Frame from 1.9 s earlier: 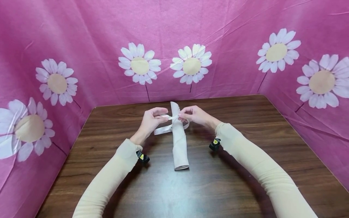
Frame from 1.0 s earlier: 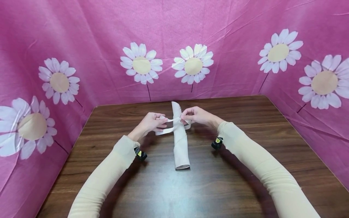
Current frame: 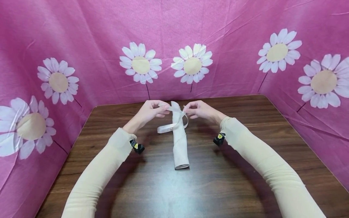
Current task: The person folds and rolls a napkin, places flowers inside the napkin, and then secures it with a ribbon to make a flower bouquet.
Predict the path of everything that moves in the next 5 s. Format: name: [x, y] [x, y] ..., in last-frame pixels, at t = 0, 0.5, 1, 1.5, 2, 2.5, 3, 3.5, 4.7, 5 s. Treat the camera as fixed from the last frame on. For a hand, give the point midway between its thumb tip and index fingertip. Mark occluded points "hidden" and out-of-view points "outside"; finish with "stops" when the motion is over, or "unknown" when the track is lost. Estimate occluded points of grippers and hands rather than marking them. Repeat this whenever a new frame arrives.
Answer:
white satin ribbon: [178, 122] [178, 121] [178, 125] [178, 126] [178, 128] [179, 129] [178, 129] [179, 128] [178, 124] [178, 124]
left hand: [172, 107] [172, 111] [172, 126] [169, 135] [167, 144] [167, 147] [172, 129] [175, 136] [174, 129] [175, 123]

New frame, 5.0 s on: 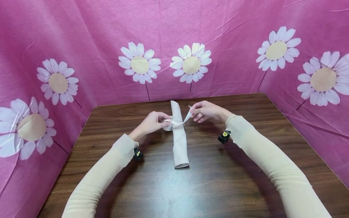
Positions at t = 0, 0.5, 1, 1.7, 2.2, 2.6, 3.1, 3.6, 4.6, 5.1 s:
left hand: [174, 122] [169, 116] [165, 125] [165, 123] [178, 126] [178, 127] [177, 129] [177, 130] [175, 129] [173, 133]
right hand: [194, 112] [198, 112] [209, 113] [218, 113] [188, 130] [187, 132] [187, 132] [189, 130] stops

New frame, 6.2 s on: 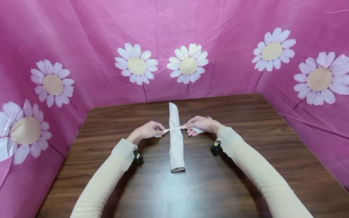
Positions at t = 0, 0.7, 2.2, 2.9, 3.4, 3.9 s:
left hand: [168, 134] [162, 141] [168, 153] stops
right hand: [189, 129] [202, 133] [192, 136] [192, 134] [193, 132] [194, 130]

